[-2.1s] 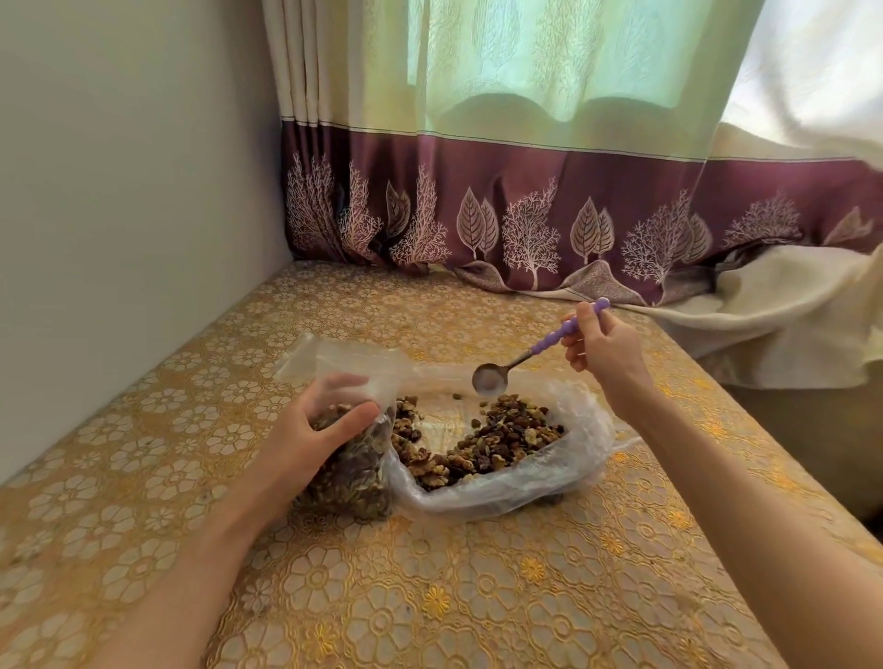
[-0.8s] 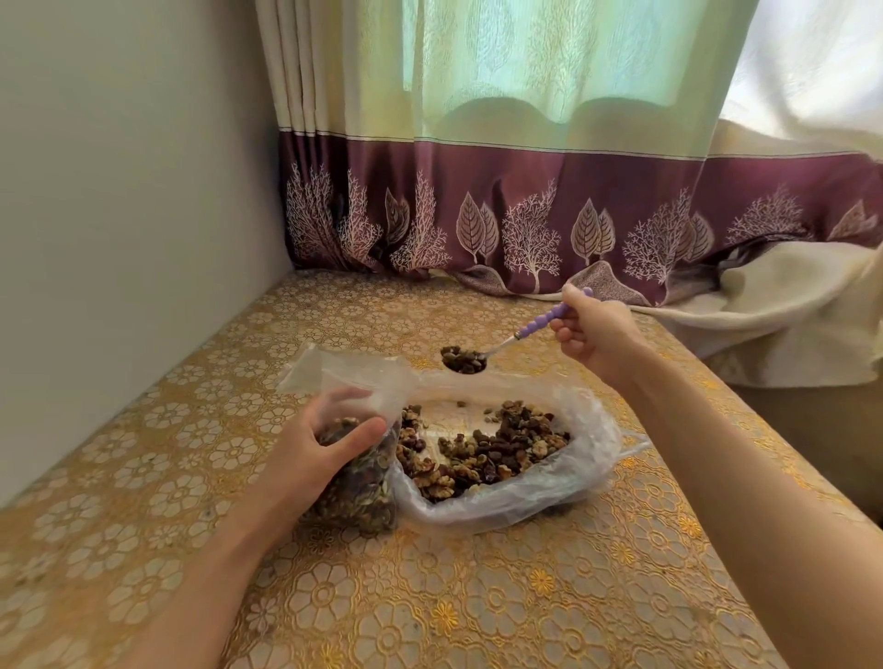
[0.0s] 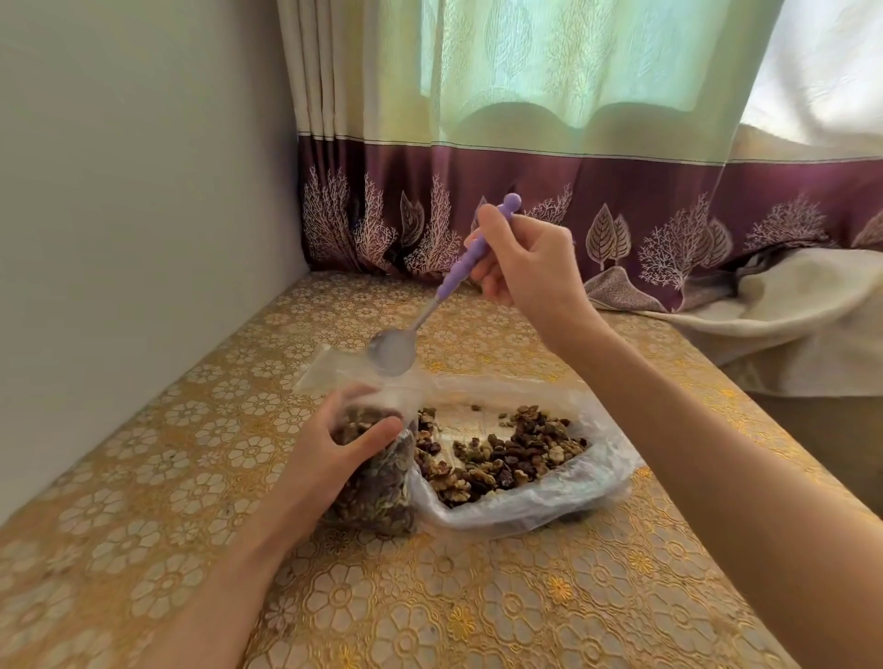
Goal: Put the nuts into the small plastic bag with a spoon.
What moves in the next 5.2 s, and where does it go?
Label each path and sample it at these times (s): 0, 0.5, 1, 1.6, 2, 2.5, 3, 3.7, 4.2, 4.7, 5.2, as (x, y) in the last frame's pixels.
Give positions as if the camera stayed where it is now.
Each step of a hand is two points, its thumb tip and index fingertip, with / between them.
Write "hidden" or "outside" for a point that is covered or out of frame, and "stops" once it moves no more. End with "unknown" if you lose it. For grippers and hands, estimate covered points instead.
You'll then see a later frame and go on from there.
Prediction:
metal spoon with purple handle: (443, 292) (543, 376) (540, 395) (528, 405) (521, 397) (487, 315) (430, 298) (535, 373) (537, 393) (522, 411) (519, 380)
right hand: (483, 208)/(471, 255) (581, 324)/(570, 354) (564, 338)/(556, 368) (548, 355)/(541, 382) (552, 352)/(543, 374) (528, 264)/(518, 290) (451, 212)/(445, 264) (567, 309)/(555, 343) (560, 329)/(554, 364) (527, 355)/(528, 392) (554, 327)/(545, 355)

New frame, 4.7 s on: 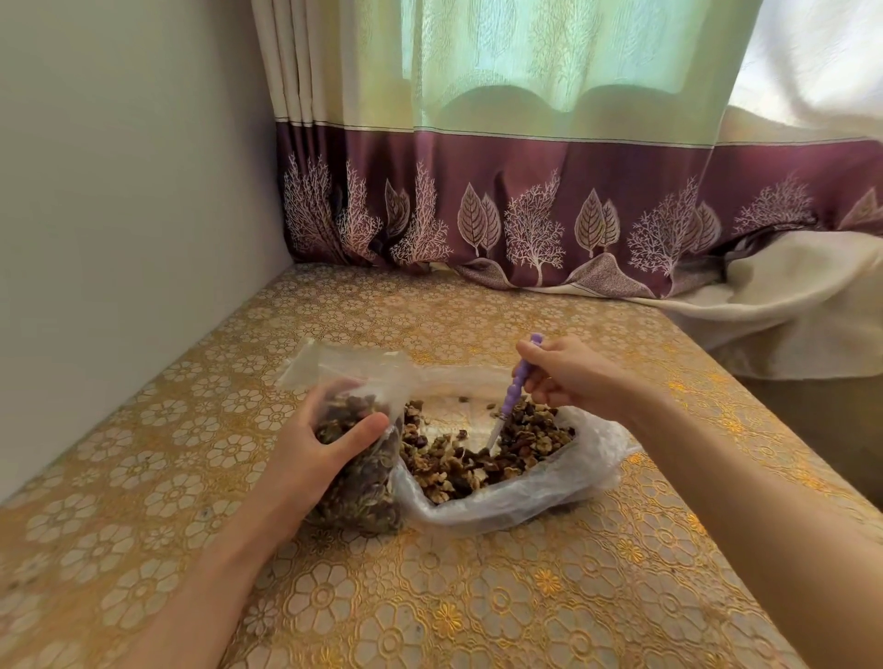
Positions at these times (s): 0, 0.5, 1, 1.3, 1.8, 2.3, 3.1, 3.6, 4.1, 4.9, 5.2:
metal spoon with purple handle: (509, 401) (506, 370) (438, 303) (406, 278) (499, 325) (503, 384) (503, 394) (465, 308) (426, 291) (520, 395) (500, 419)
right hand: (514, 344)/(515, 381) (540, 314)/(532, 343) (476, 238)/(465, 273) (439, 184)/(432, 234) (556, 277)/(534, 307) (549, 332)/(531, 364) (545, 345)/(533, 372) (513, 253)/(499, 285) (474, 215)/(457, 260) (555, 334)/(543, 368) (526, 354)/(518, 389)

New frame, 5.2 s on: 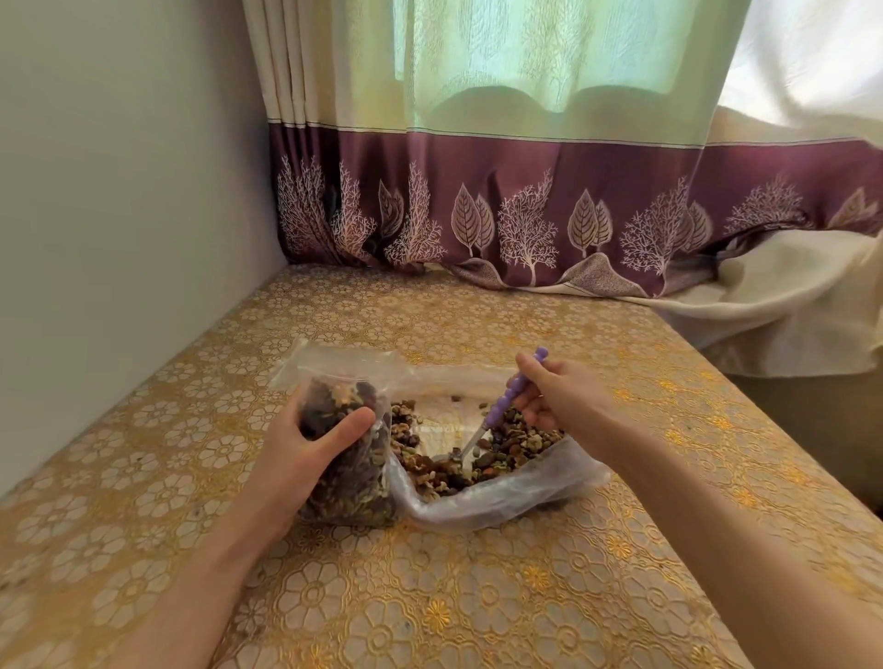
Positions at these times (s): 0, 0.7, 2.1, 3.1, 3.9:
metal spoon with purple handle: (491, 418) (497, 359) (486, 393) (485, 379) (421, 301)
small zip bag filled with nuts: (348, 450) (348, 448) (326, 430) (336, 436) (332, 436)
left hand: (373, 425)/(359, 385) (372, 422)/(357, 383) (349, 401)/(329, 377) (361, 414)/(341, 373) (371, 406)/(342, 373)
right hand: (516, 353)/(509, 388) (542, 314)/(528, 338) (522, 329)/(510, 368) (541, 341)/(521, 368) (489, 250)/(461, 281)

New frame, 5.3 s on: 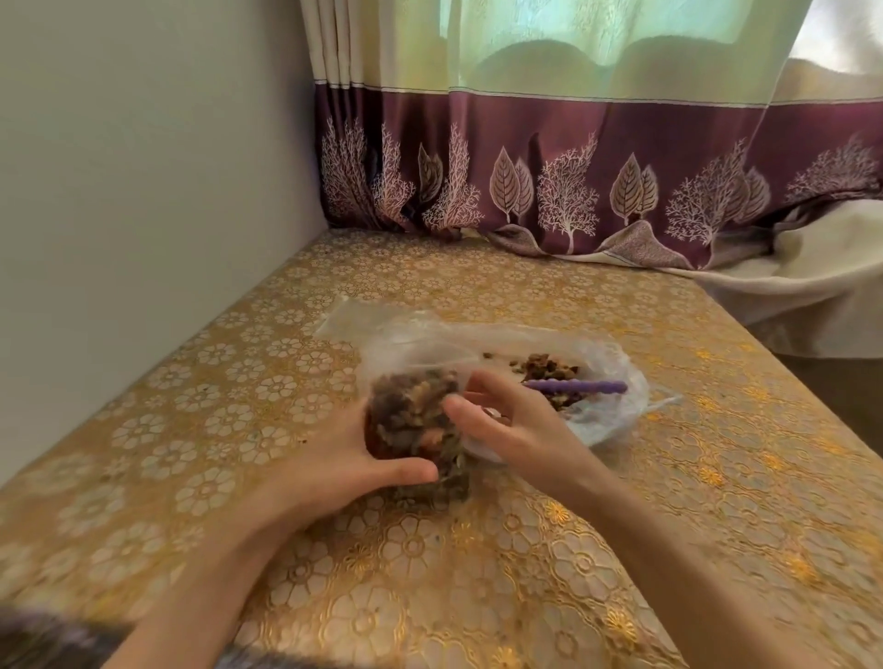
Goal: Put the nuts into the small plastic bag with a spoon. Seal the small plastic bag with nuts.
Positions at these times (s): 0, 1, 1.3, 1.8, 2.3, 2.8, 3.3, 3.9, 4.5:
small zip bag filled with nuts: (417, 421) (437, 429) (436, 441) (443, 431) stops
left hand: (447, 474)/(434, 393) (463, 400)/(459, 361) (449, 424)/(458, 382) (427, 361)/(450, 359) (397, 364)/(406, 357) (401, 361)/(408, 356) (410, 362)/(415, 368) (422, 366)/(426, 371) (430, 379)/(433, 378)
right hand: (439, 404)/(429, 378) (446, 386)/(436, 359) (453, 398)/(430, 387) (499, 361)/(474, 357) (500, 362)/(484, 365) (489, 371)/(478, 369) (481, 367)/(478, 372) (472, 373)/(465, 376) (457, 376)/(455, 382)

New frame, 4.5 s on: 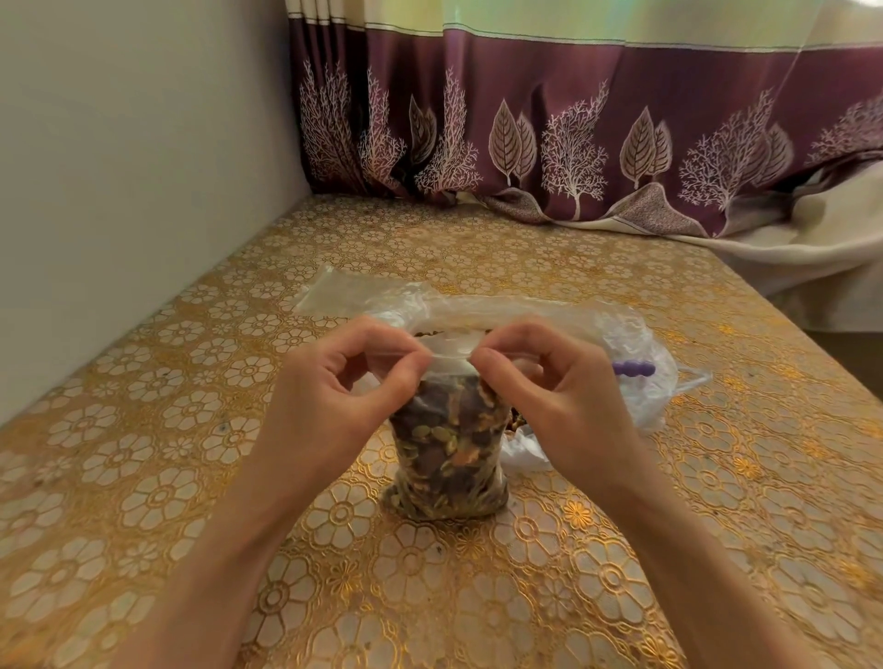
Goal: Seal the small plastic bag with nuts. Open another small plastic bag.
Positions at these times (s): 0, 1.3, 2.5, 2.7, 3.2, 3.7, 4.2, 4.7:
small zip bag filled with nuts: (448, 433) (448, 440) (451, 423) (450, 417) (559, 230) (644, 282) (636, 297) (677, 291)
empty small clear zip bag: (357, 295) (357, 295) (357, 295) (357, 295) (357, 295) (357, 295) (349, 284) (420, 205)
left hand: (431, 362)/(435, 361) (453, 368)/(455, 361) (442, 419)/(433, 370) (437, 412)/(424, 353) (438, 281)/(447, 244) (354, 316)/(355, 292) (318, 283)/(320, 281) (351, 227)/(373, 228)
right hand: (464, 357)/(462, 365) (450, 366)/(453, 367) (523, 350)/(515, 323) (490, 371)/(502, 334) (530, 247)/(587, 186) (627, 283)/(669, 241) (640, 265)/(664, 246) (534, 290)/(523, 280)

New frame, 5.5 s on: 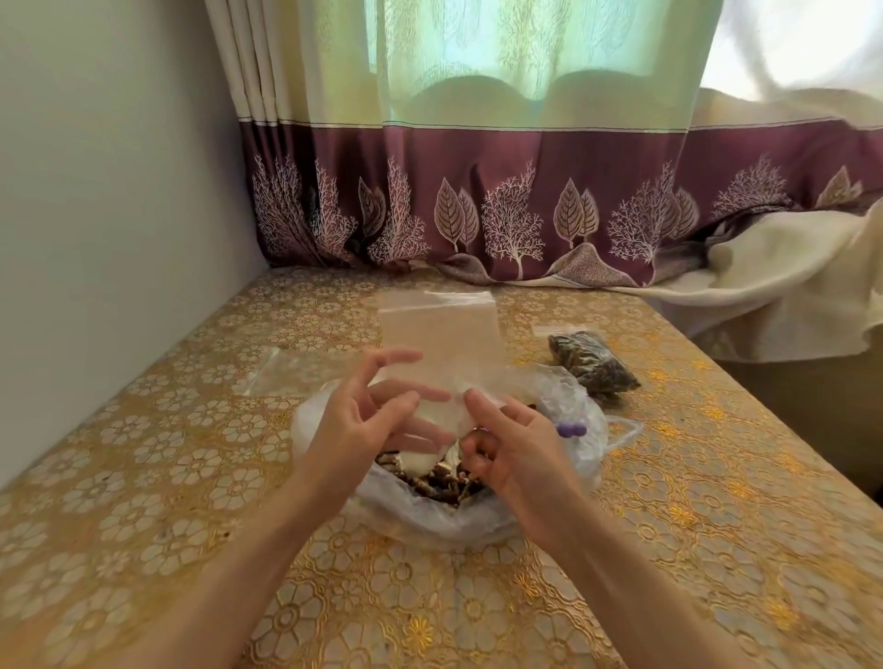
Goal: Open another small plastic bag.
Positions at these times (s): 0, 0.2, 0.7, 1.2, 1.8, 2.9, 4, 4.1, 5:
empty small clear zip bag: (441, 359) (421, 357) (440, 401) (448, 400) (443, 413) (468, 384) (441, 383) (440, 383) (436, 425)
left hand: (416, 385)/(424, 355) (398, 363)/(408, 347) (391, 405)/(416, 380) (412, 446)/(445, 395) (445, 421)/(455, 415) (441, 406)/(436, 402) (388, 370)/(385, 377) (390, 370)/(387, 378) (468, 482)/(453, 363)
right hand: (462, 397)/(450, 404) (464, 398)/(455, 398) (461, 409)/(448, 416) (466, 409)/(462, 412) (439, 420)/(440, 428) (507, 392)/(503, 410) (487, 390)/(478, 389) (490, 393)/(482, 386) (440, 431)/(447, 383)

